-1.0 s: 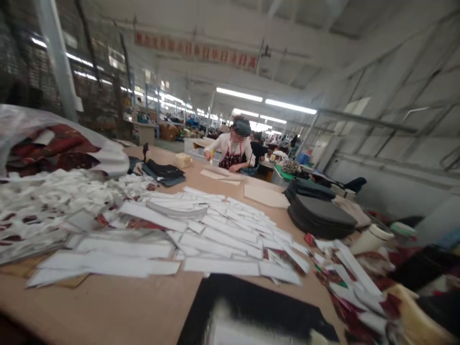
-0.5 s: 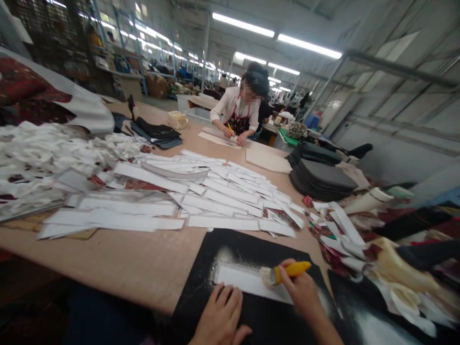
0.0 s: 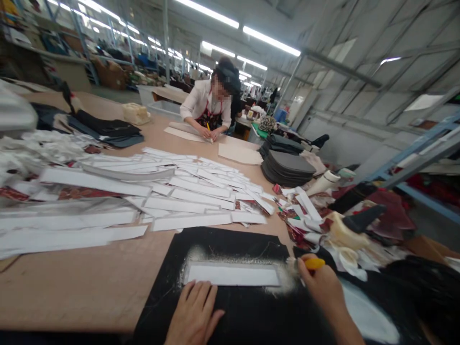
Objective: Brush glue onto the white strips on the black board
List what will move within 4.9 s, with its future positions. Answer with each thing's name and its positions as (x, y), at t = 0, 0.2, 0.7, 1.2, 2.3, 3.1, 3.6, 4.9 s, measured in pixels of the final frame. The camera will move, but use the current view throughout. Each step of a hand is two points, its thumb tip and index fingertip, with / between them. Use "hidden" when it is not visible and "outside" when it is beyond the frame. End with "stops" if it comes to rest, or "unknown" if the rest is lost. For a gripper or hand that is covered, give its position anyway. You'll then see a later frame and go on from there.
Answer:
yellow-handled glue brush: (308, 264) (244, 256) (192, 263) (285, 254) (304, 280) (288, 275) (278, 272) hidden
white strip with red patterned back: (232, 275) (232, 275) (232, 275) (232, 275) (247, 278) (236, 274) (224, 273) (152, 131)
left hand: (222, 308)/(220, 287) (234, 319)/(227, 286) (235, 321)/(226, 287) (231, 309)/(227, 287) (275, 270)/(274, 274) (266, 265)/(268, 268) (258, 258)/(254, 260) (151, 150)/(150, 148)
right hand: (293, 261)/(294, 263) (238, 259)/(238, 257) (189, 264)/(190, 265) (276, 254)/(278, 259) (300, 278)/(293, 265) (287, 279)/(281, 264) (276, 274)/(271, 263) unknown

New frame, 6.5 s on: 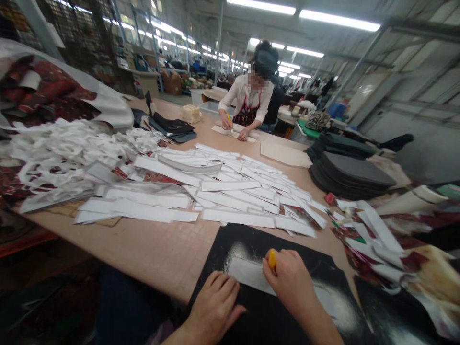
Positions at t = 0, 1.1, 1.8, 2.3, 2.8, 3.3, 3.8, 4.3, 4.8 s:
yellow-handled glue brush: (272, 261) (279, 277) (284, 279) (290, 280) (352, 302) (339, 293) (339, 293) (335, 293) (292, 283)
white strip: (138, 210) (138, 210) (151, 211) (256, 259) (286, 289) (281, 286) (278, 283) (277, 283) (292, 288)
left hand: (243, 304)/(242, 286) (242, 300)/(248, 290) (191, 219)/(194, 220) (248, 240)/(250, 241) (234, 274)/(233, 277) (230, 271)/(230, 275) (230, 272)/(229, 277) (230, 270)/(227, 275) (238, 286)/(250, 281)
right hand: (259, 257)/(261, 265) (288, 277)/(284, 278) unknown

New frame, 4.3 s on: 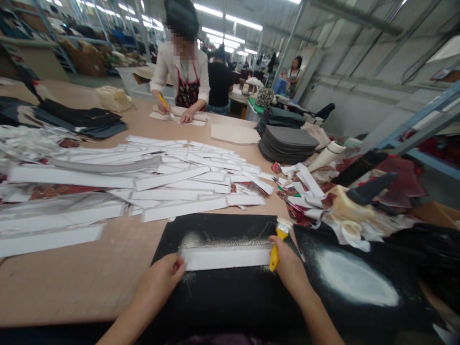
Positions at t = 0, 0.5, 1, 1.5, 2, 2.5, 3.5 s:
yellow-handled glue brush: (277, 245) (233, 254) (289, 259) (192, 258) (183, 248) (285, 232) (318, 253)
left hand: (181, 264)/(179, 270) (184, 277)/(200, 267) (182, 283)/(200, 267) (219, 290)/(223, 270) (221, 290)/(222, 272) (210, 287)/(221, 270) (277, 255)/(277, 257)
right hand: (282, 255)/(269, 239) (230, 256)/(224, 247) (292, 251)/(288, 254) (188, 260)/(189, 257) (182, 244)/(186, 244) (274, 232)/(275, 236) (315, 247)/(310, 247)

